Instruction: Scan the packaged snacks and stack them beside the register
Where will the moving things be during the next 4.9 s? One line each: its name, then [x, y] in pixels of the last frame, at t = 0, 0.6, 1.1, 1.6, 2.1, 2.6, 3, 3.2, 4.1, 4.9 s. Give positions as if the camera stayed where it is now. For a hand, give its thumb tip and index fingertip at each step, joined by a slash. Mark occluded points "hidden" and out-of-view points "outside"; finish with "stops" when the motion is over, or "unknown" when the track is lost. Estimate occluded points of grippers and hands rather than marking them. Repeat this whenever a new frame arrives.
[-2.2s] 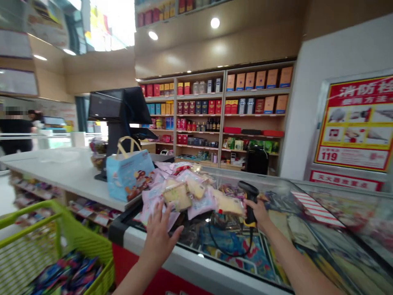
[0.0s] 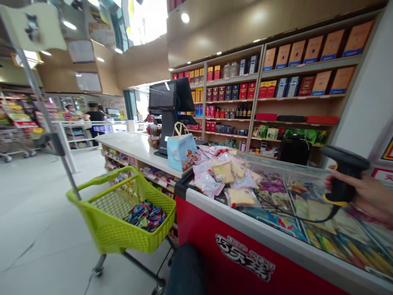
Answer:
black and yellow barcode scanner: [344, 172] [382, 207] [348, 177] [300, 177] [296, 180] [302, 183] [301, 184] [304, 183] [315, 182] [306, 179]
wrapped pale yellow sandwich: [241, 197] [248, 197] [240, 196] [243, 200] [271, 176] [274, 182] [272, 185] [272, 185] [281, 188] [263, 170]
right hand: [329, 173]/[332, 171] [359, 207]/[362, 204] [333, 177]/[335, 177] [291, 174]/[290, 176] [285, 179]/[285, 177] [290, 181]/[292, 180] [291, 180]/[295, 181] [292, 180]/[296, 181] [299, 180]/[304, 182] [297, 175]/[299, 181]

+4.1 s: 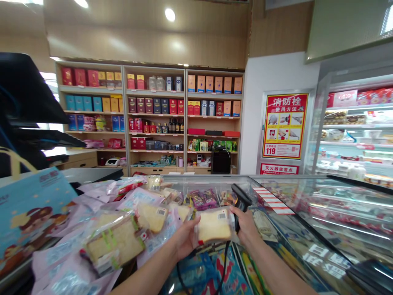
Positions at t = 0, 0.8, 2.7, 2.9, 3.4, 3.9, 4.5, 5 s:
black and yellow barcode scanner: [241, 204] [234, 206] [219, 216] [233, 206] [282, 209] [252, 206] [214, 211] [219, 208]
wrapped pale yellow sandwich: [214, 225] [193, 205] [188, 202] [210, 198] [241, 201] [275, 204] stops
wrapped pale yellow sandwich: [152, 216] [152, 216] [152, 216] [152, 216] [152, 216] [152, 216] [155, 219] [171, 204]
left hand: [204, 218]/[205, 215] [190, 207]/[185, 202] [183, 204]/[181, 199] [207, 198]/[205, 195] unknown
right hand: [229, 207]/[233, 207] [225, 204]/[229, 208] [211, 224]/[217, 223] [225, 210]/[231, 210] [269, 206]/[275, 209] [243, 208]/[248, 208] [205, 216]/[211, 214] [210, 213]/[216, 211]

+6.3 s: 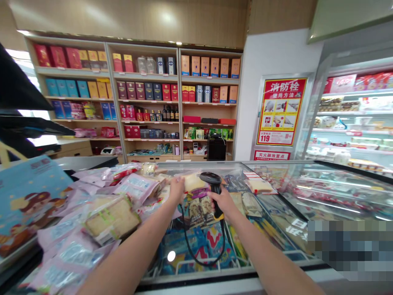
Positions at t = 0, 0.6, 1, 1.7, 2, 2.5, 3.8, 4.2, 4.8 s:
black and yellow barcode scanner: [214, 189] [261, 193] [247, 195] [201, 190] [205, 190] [200, 196] [203, 195] [203, 195] [266, 188]
wrapped sandwich with green trim: [112, 220] [112, 220] [112, 220] [113, 222] [148, 192] [181, 179] [177, 175] [178, 174] [247, 173]
right hand: [206, 194]/[212, 193] [252, 193]/[255, 192] [237, 196]/[242, 194] [193, 194]/[199, 193] [197, 194]/[202, 193] [192, 202]/[197, 198] [195, 201]/[201, 202] [195, 199]/[200, 197] [255, 188]/[260, 189]

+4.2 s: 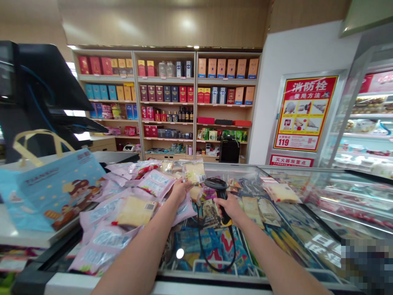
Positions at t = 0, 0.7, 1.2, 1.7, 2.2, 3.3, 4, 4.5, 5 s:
black and yellow barcode scanner: [220, 195] [289, 194] [281, 199] [225, 189] [222, 193] [217, 201] [249, 190] [288, 193] [266, 191]
wrapped sandwich with green trim: [194, 173] [276, 177] [306, 200] stops
pink snack packet: [185, 211] [185, 211] [185, 211] [176, 213] [188, 193] [187, 181] [228, 181] [259, 183] [274, 195]
left hand: [192, 183]/[190, 177] [269, 183]/[267, 180] [263, 189]/[260, 189] [176, 207]/[177, 194] [188, 190]/[185, 186] [185, 178]/[182, 181] [225, 183]/[223, 178] [256, 185]/[256, 183] [224, 181]/[221, 177]
right hand: [212, 199]/[217, 197] [277, 193]/[281, 195] [268, 197]/[273, 199] [216, 192]/[222, 193] unknown

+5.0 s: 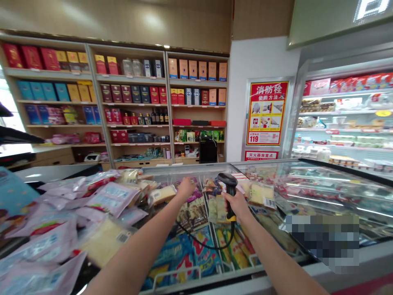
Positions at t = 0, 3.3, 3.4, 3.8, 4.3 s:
black and yellow barcode scanner: [230, 190] [224, 195] [221, 196] [178, 198] [182, 203]
pink snack packet with blue label: [112, 197] [112, 197] [112, 197] [119, 198] [128, 201]
right hand: [220, 192]/[226, 192] [214, 197]/[219, 196] [211, 198]/[216, 196] [168, 202]/[176, 200] [172, 208]/[181, 207]

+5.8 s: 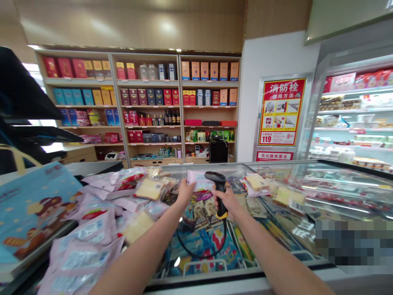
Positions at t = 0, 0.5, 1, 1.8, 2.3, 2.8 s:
black and yellow barcode scanner: [219, 188] [261, 183] [249, 188] [204, 195] [211, 189] [204, 198]
pink snack packet with blue label: [200, 180] [232, 182] [262, 183] stops
wrapped yellow sandwich with barcode: [139, 227] [139, 227] [139, 227] [143, 236] [178, 178] [181, 191]
right hand: [210, 191]/[215, 191] [251, 185]/[254, 183] [240, 189]/[243, 189] [195, 199]/[202, 198] [202, 194]/[208, 193] [196, 204]/[202, 201]

